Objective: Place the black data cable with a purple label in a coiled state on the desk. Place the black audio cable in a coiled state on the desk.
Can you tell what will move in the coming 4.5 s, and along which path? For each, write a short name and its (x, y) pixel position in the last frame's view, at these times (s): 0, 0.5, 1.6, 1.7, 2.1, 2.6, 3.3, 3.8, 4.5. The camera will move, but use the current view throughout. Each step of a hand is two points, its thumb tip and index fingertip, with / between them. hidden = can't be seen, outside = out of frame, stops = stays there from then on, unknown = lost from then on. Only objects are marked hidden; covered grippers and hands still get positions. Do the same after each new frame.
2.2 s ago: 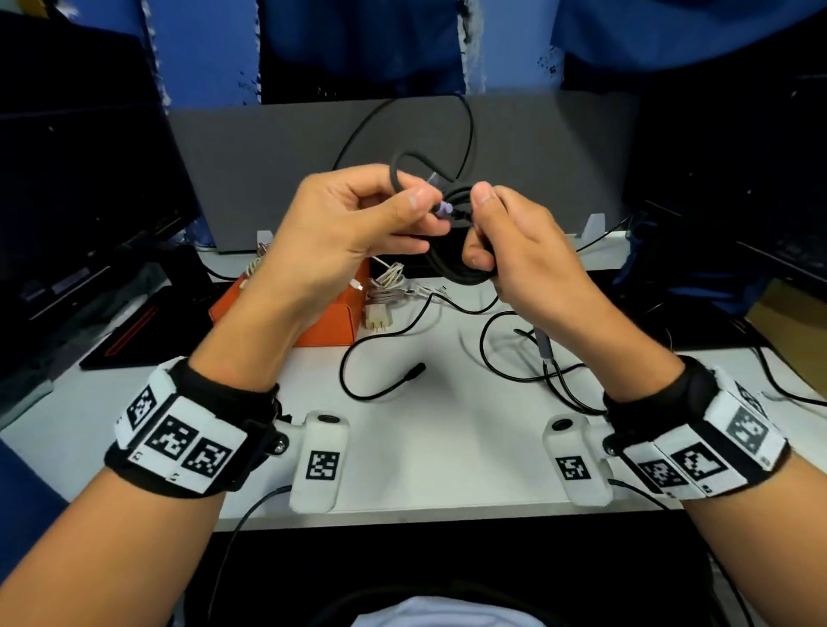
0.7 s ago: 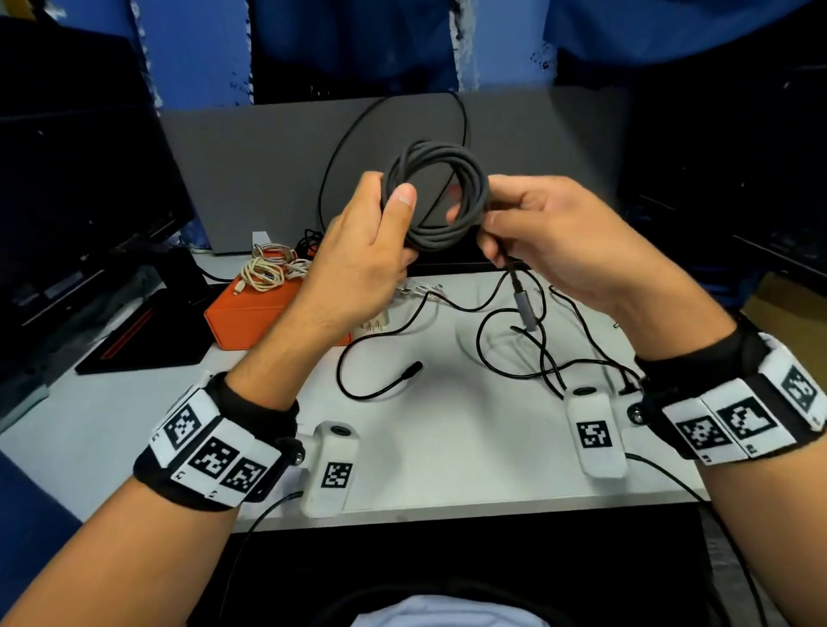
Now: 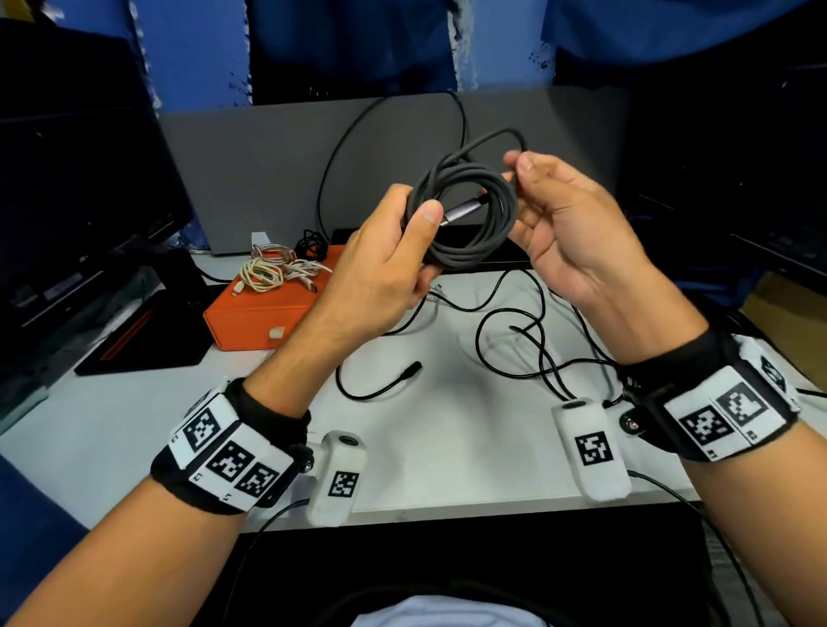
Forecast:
dark data cable with purple label: (463, 211) (452, 192) (458, 224) (465, 233) (473, 255) (437, 282) (444, 284) stops
long black audio cable: (494, 330) (494, 330) (494, 330) (494, 330) (494, 330) (460, 345) (514, 313) (528, 300) (536, 300)
left hand: (436, 203)/(429, 232) (431, 192)/(418, 214) (444, 284)/(437, 307) (451, 323)/(442, 319) (465, 367)/(456, 362) (459, 383)/(460, 371) (436, 265)/(437, 248) (404, 216)/(415, 245) (339, 129)/(360, 144)
right hand: (518, 166)/(510, 163) (453, 178)/(441, 222) (497, 200)/(481, 223) (496, 208)/(487, 227) (494, 245)/(486, 261) (454, 279)/(466, 295) (458, 247)/(473, 250) (553, 200)/(513, 148) (516, 162)/(485, 154)

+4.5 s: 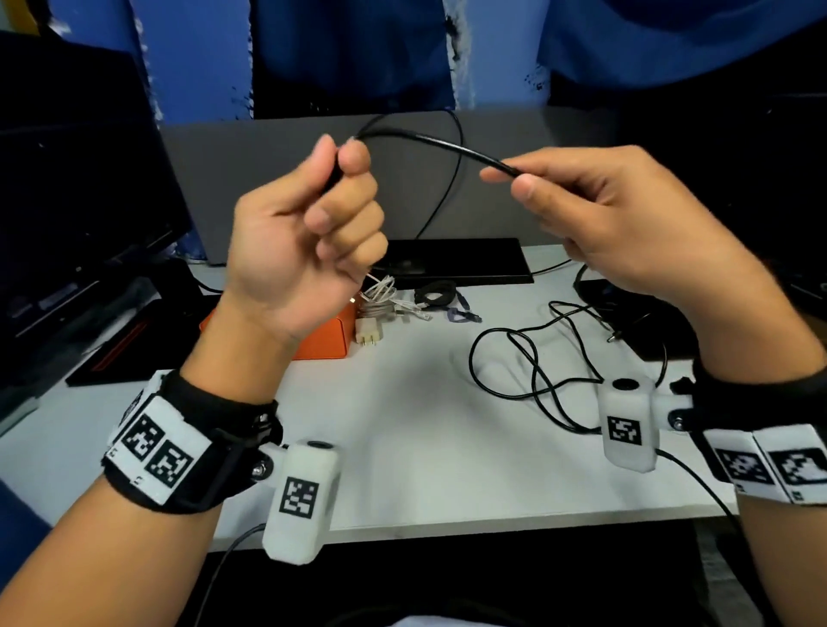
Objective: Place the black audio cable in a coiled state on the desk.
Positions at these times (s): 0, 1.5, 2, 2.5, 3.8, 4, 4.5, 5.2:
long black audio cable: (536, 323) (463, 218) (460, 236) (374, 229) (462, 276) (458, 269) (383, 261) (455, 317)
left hand: (343, 151)/(364, 166) (428, 200)/(458, 240) (426, 196)/(468, 216) (335, 145)/(383, 141) (444, 212)/(505, 251) (420, 198)/(460, 229) (407, 226)/(418, 247) (347, 219)/(334, 258)
right hand: (515, 184)/(485, 176) (476, 166)/(471, 225) (471, 176)/(474, 240) (415, 279)/(411, 302) (453, 200)/(456, 260) (454, 198)/(450, 243) (414, 322)/(416, 335) (550, 170)/(557, 214)

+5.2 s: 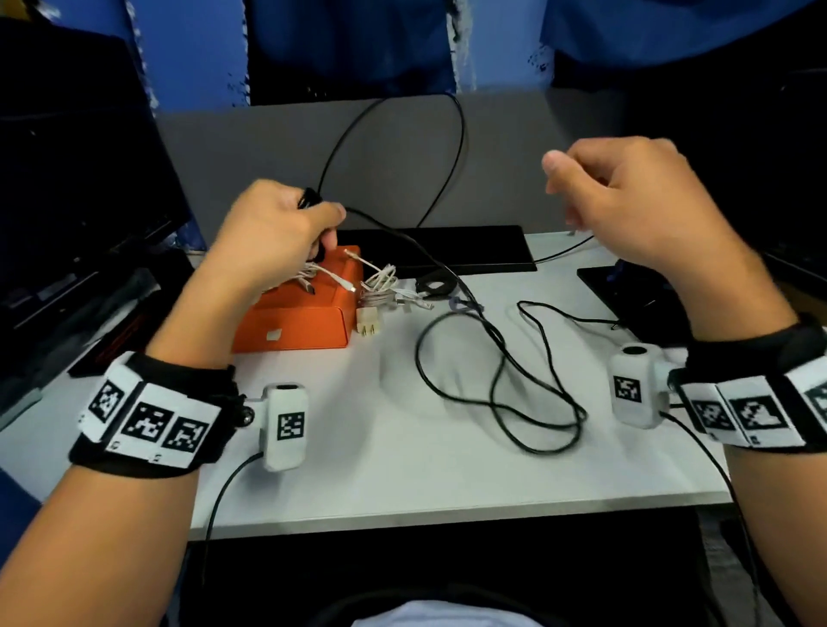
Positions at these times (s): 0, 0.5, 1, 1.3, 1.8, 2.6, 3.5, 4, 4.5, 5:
long black audio cable: (452, 304) (414, 203) (264, 131) (308, 191) (440, 270) (448, 249) (380, 271) (436, 271) (396, 190) (410, 244)
left hand: (343, 206)/(331, 246) (391, 167)/(389, 227) (155, 141)/(161, 154) (158, 72)/(176, 105) (427, 208)/(421, 256) (429, 184)/(442, 240) (403, 228)/(405, 293) (425, 212)/(448, 275) (347, 137)/(428, 132) (430, 238)/(416, 272)
right hand: (551, 152)/(559, 198) (439, 218)/(422, 219) (565, 306)/(563, 299) (581, 283)/(584, 288) (438, 212)/(407, 217) (468, 168)/(466, 222) (422, 263)/(433, 278) (450, 196)/(445, 254) (439, 238)/(418, 244) (420, 296)/(427, 318)

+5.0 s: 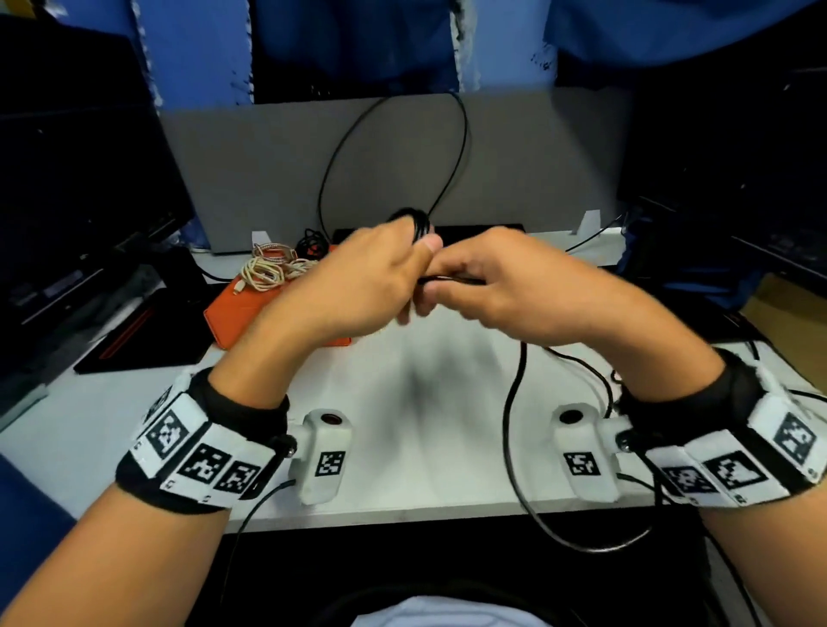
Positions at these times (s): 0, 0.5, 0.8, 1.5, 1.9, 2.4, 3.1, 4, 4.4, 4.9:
long black audio cable: (413, 239) (396, 267) (417, 219) (320, 212) (401, 215) (407, 231) (336, 198) (430, 259) (421, 225) (418, 256)
left hand: (434, 234)/(419, 268) (395, 220)/(382, 274) (382, 164)/(401, 220) (292, 151)/(294, 180) (402, 177)/(406, 225) (394, 170)/(399, 216) (318, 127)/(364, 179) (434, 205)/(470, 256) (388, 166)/(456, 178) (439, 218)/(428, 301)
right hand: (424, 291)/(430, 313) (428, 246)/(442, 259) (449, 217)/(439, 231) (554, 148)/(544, 204) (445, 245)/(437, 167) (450, 212)/(411, 195) (429, 298)/(402, 304) (473, 176)/(450, 249) (452, 201)/(438, 246) (434, 256)/(452, 273)

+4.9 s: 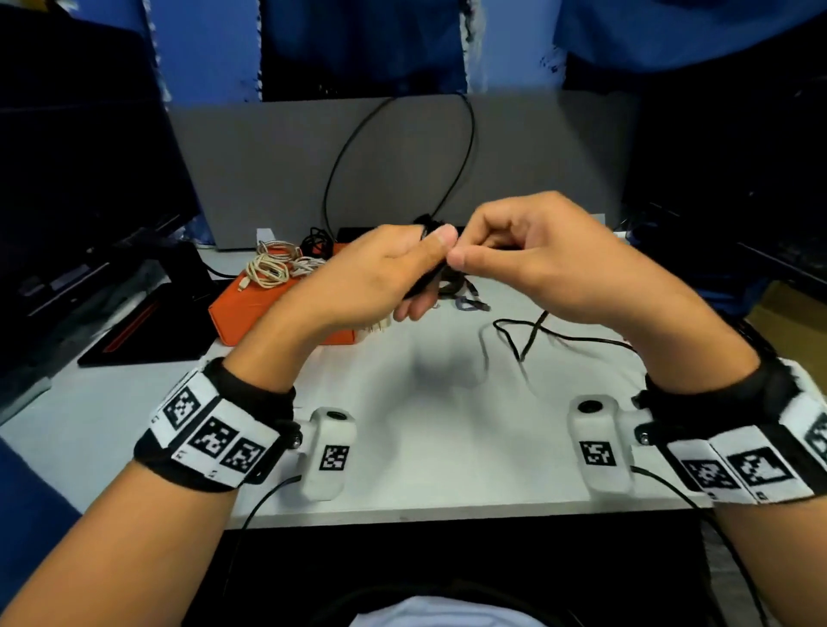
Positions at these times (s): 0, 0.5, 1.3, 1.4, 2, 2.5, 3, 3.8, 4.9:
long black audio cable: (429, 256) (442, 292) (376, 206) (375, 202) (420, 276) (430, 254) (451, 255) (470, 238) (429, 269)
left hand: (451, 219)/(438, 302) (463, 227)/(474, 285) (340, 135)/(398, 139) (357, 140)/(406, 146) (434, 207)/(440, 317) (443, 183)/(445, 256) (436, 179)/(454, 237) (457, 168)/(475, 234) (451, 231)/(430, 288)
right hand: (445, 257)/(463, 274) (480, 187)/(470, 272) (424, 261)/(400, 268) (408, 292)/(383, 288) (434, 243)/(420, 213) (461, 200)/(460, 245) (466, 179)/(466, 230) (518, 139)/(491, 208) (443, 264)/(472, 251)

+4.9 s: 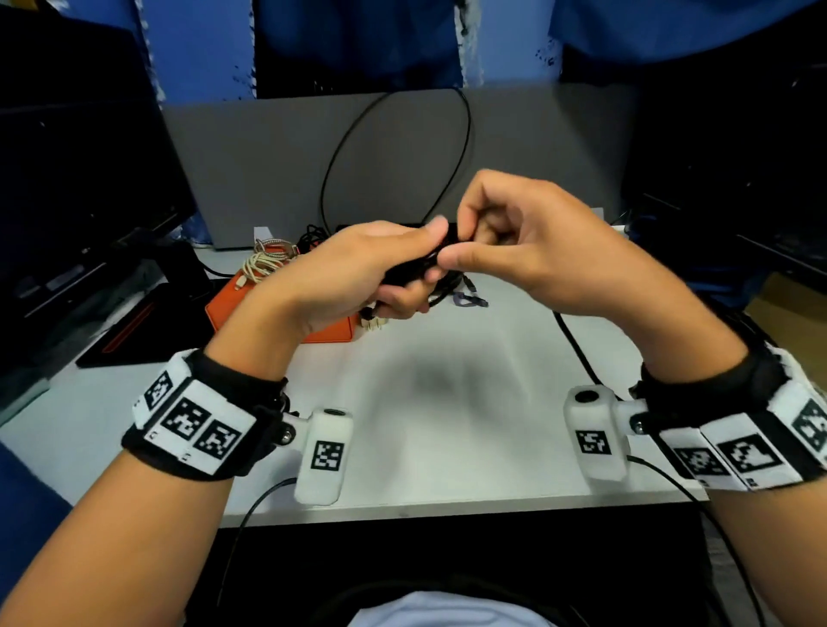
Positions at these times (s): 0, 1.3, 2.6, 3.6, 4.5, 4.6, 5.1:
long black audio cable: (424, 265) (428, 253) (426, 225) (427, 258) (457, 229) (433, 198) (385, 209)
left hand: (445, 226)/(424, 284) (451, 219)/(425, 285) (408, 170)/(426, 212) (444, 187)/(445, 316) (436, 159)/(454, 219) (392, 132)/(439, 170) (420, 205)/(392, 262)
right hand: (437, 259)/(466, 246) (436, 260)/(462, 256) (456, 185)/(461, 240) (438, 207)/(471, 203) (504, 138)/(460, 221) (487, 159)/(460, 232) (406, 292)/(409, 302)

